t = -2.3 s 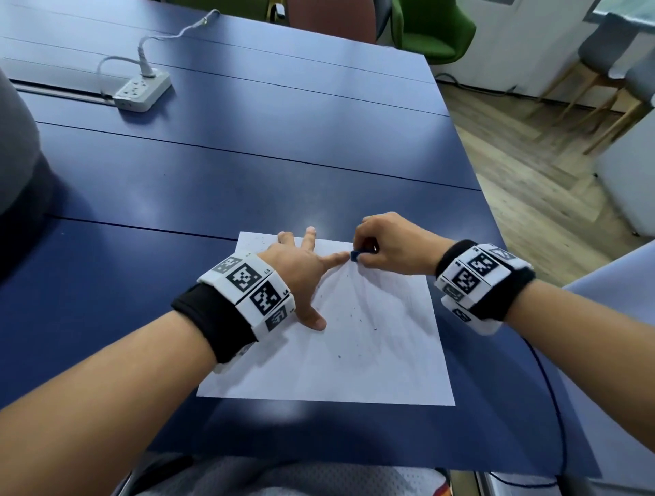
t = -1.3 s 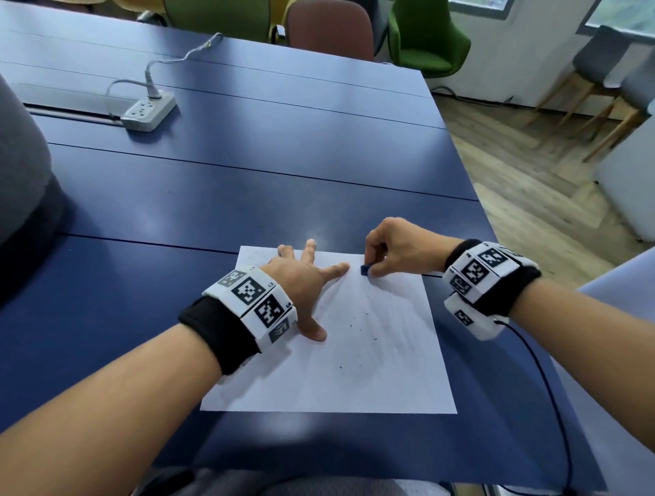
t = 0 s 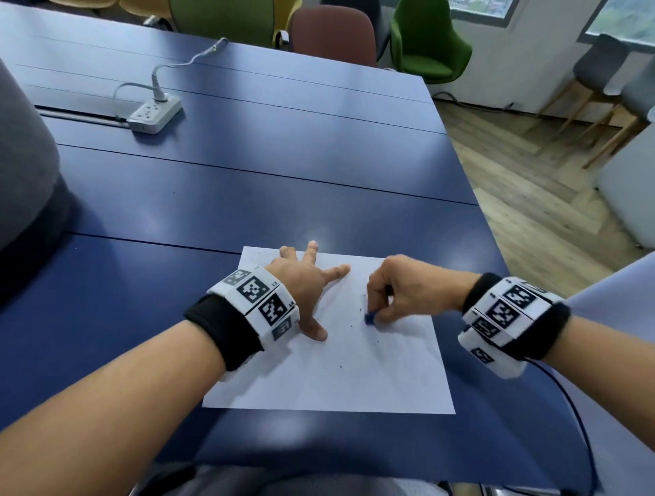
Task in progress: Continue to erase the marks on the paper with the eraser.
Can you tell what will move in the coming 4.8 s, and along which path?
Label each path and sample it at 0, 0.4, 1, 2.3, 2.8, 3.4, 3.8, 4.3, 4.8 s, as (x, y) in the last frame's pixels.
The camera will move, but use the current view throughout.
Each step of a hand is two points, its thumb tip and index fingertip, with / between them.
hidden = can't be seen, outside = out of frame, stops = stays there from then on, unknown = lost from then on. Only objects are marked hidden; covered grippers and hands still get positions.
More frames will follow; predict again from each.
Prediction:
small blue eraser: (369, 318) (370, 319) (354, 323) (354, 331) (367, 283) (362, 267) (367, 289) (372, 281) (376, 308)
left hand: (323, 340)/(349, 261) (323, 339)/(349, 261) (325, 339)/(348, 261) (324, 339)/(348, 261) (323, 339)/(348, 261) (323, 340)/(348, 262) (322, 341)/(347, 262) (314, 349)/(346, 268) (313, 348)/(343, 268)
right hand: (377, 326)/(379, 319) (377, 329)/(379, 322) (362, 333)/(364, 326) (361, 338)/(361, 333) (372, 287)/(374, 283) (366, 274)/(370, 270) (372, 294)/(374, 288) (375, 287)/(381, 283) (385, 312)/(386, 306)

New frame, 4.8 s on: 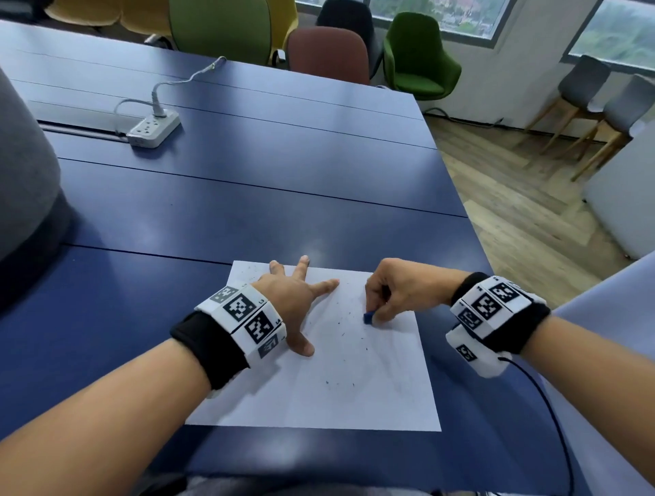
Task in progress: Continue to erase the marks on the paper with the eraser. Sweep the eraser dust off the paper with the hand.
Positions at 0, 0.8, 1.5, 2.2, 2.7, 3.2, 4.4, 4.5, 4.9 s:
small blue eraser: (368, 318) (365, 302) (365, 340) (370, 369) (357, 345) (366, 363) (411, 416) stops
left hand: (307, 357)/(337, 279) (308, 356)/(338, 278) (307, 355)/(338, 277) (308, 355)/(337, 277) (310, 356)/(338, 276) (309, 355)/(337, 277) (393, 429)/(387, 351) (375, 394)/(348, 323) (419, 448)/(406, 361)
right hand: (377, 322)/(379, 316) (372, 309)/(376, 303) (374, 350)/(377, 342) (379, 377)/(379, 367) (369, 355)/(366, 346) (375, 372)/(377, 367) (408, 417)/(393, 381) (410, 419)/(402, 401) (408, 421)/(400, 413)

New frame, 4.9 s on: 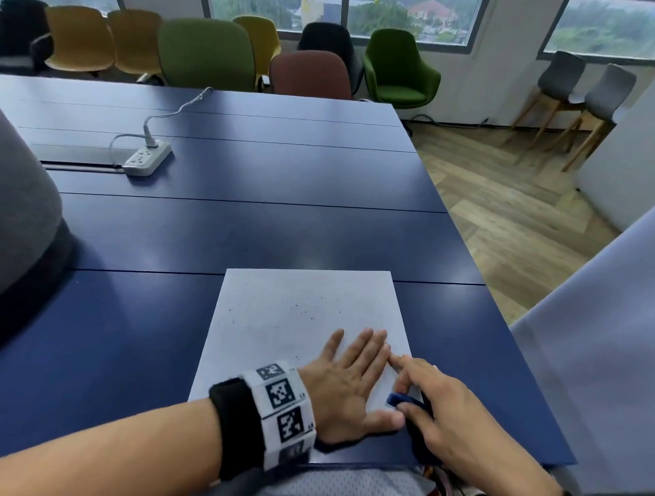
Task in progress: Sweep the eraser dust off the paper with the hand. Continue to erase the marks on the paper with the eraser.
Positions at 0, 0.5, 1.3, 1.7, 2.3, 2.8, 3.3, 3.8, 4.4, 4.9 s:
small blue eraser: (396, 399) (395, 400) (398, 403) (394, 388) (371, 354) (365, 348) (359, 309) (357, 335) (362, 334) (385, 374)
left hand: (402, 425)/(390, 350) (401, 345)/(381, 300) (350, 332)/(339, 292) (340, 386)/(345, 293) (334, 387)/(344, 289) (334, 388)/(341, 288) (334, 387)/(342, 287) (333, 386)/(341, 288) (336, 387)/(344, 289) (338, 387)/(349, 292)
right hand: (392, 402)/(381, 393) (394, 408)/(396, 400) (394, 409)/(397, 406) (392, 391)/(396, 387) (378, 359)/(373, 358) (372, 352)/(369, 347) (365, 315)/(366, 312) (365, 341)/(364, 335) (371, 341)/(369, 336) (393, 381)/(389, 374)

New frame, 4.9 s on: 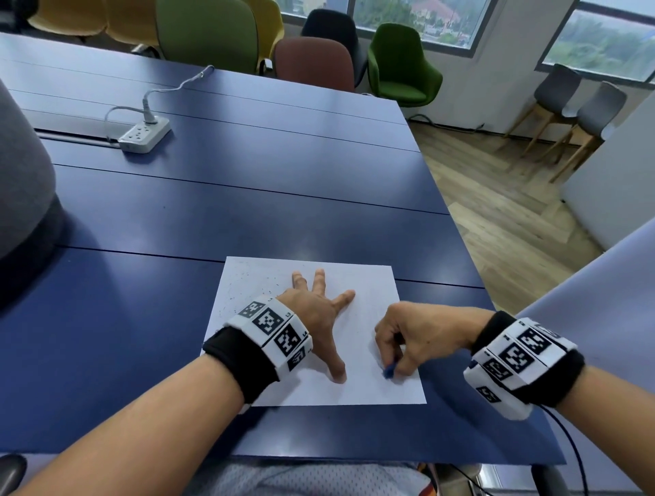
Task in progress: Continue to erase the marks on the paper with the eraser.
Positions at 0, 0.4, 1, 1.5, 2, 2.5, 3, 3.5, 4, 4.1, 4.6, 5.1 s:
small blue eraser: (389, 371) (385, 357) (359, 369) (374, 320) (370, 307) (371, 285) (367, 288) (366, 294) (368, 291) (369, 302) (376, 291) (379, 299)
left hand: (341, 382)/(353, 287) (340, 381)/(353, 287) (342, 382)/(353, 288) (341, 381)/(353, 288) (340, 383)/(349, 286) (357, 353)/(348, 287) (354, 352)/(342, 279) (355, 351)/(343, 278) (356, 352)/(352, 279) (356, 351)/(354, 276) stops
right hand: (397, 378)/(393, 372) (393, 361)/(392, 356) (364, 375)/(367, 372) (381, 327)/(382, 325) (378, 312)/(378, 310) (375, 286)/(376, 285) (375, 295)/(371, 291) (372, 294)/(371, 290) (376, 293)/(372, 289) (377, 299)/(374, 297) (384, 292)/(379, 291) (387, 300)/(380, 299)

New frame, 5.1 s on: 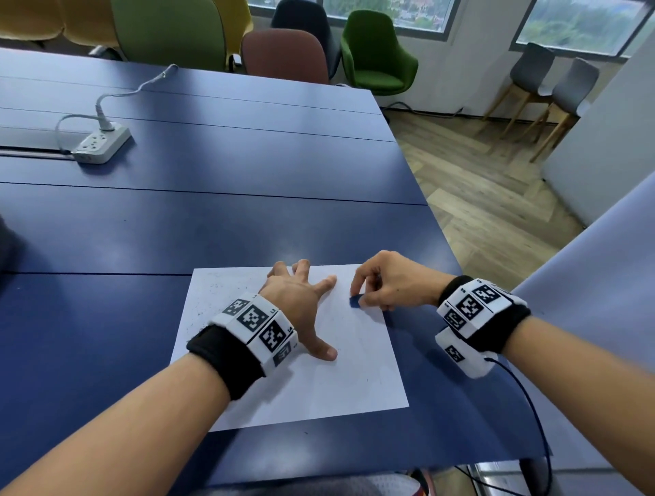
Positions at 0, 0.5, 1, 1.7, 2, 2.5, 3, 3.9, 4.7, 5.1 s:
small blue eraser: (356, 301) (364, 314) (362, 303) (355, 311) (348, 313) (358, 320) (367, 319) (381, 355) (372, 336) (366, 328)
left hand: (335, 358)/(334, 275) (336, 359)/(334, 275) (336, 358)/(335, 274) (335, 358)/(334, 274) (334, 359)/(333, 275) (335, 358)/(334, 274) (336, 358)/(334, 274) (337, 357)/(338, 276) (342, 375)/(336, 278) (344, 376)/(338, 277)
right hand: (365, 302)/(357, 301) (372, 315)/(368, 313) (368, 301)/(364, 301) (359, 313)/(354, 310) (353, 314)/(347, 311) (363, 322)/(360, 321) (372, 321)/(368, 319) (385, 353)/(379, 349) (374, 338)/(373, 334) (371, 331)/(369, 328)

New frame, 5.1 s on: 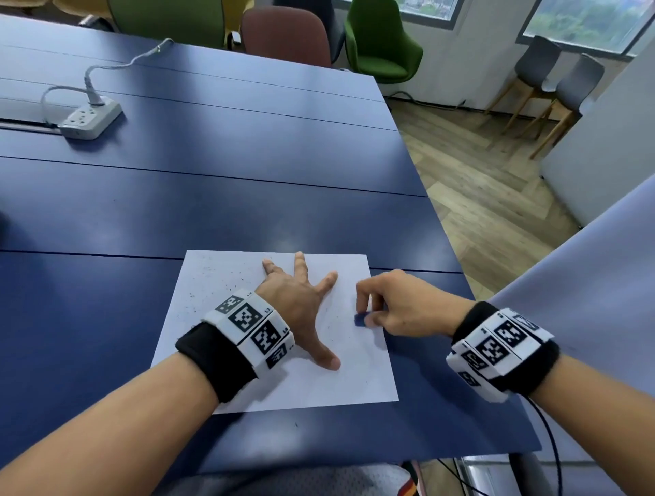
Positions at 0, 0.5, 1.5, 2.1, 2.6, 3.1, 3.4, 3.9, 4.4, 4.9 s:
small blue eraser: (361, 319) (362, 339) (328, 316) (322, 325) (358, 287) (341, 322) (323, 322) (340, 267) (335, 328) (353, 346)
left hand: (337, 366)/(334, 267) (335, 365)/(324, 264) (336, 358)/(313, 261) (338, 362)/(312, 287) (338, 367)/(332, 266) (336, 368)/(331, 266) (336, 361)/(309, 257) (336, 361)/(307, 258) (336, 361)/(307, 259) (336, 366)/(324, 265)
right hand: (366, 322)/(364, 320) (369, 341)/(369, 337) (336, 319)/(335, 312) (324, 325)/(325, 320) (361, 287)/(363, 284) (345, 325)/(347, 318) (325, 324)/(329, 316) (340, 265)/(345, 263) (337, 329)/(340, 323) (358, 347)/(358, 345)

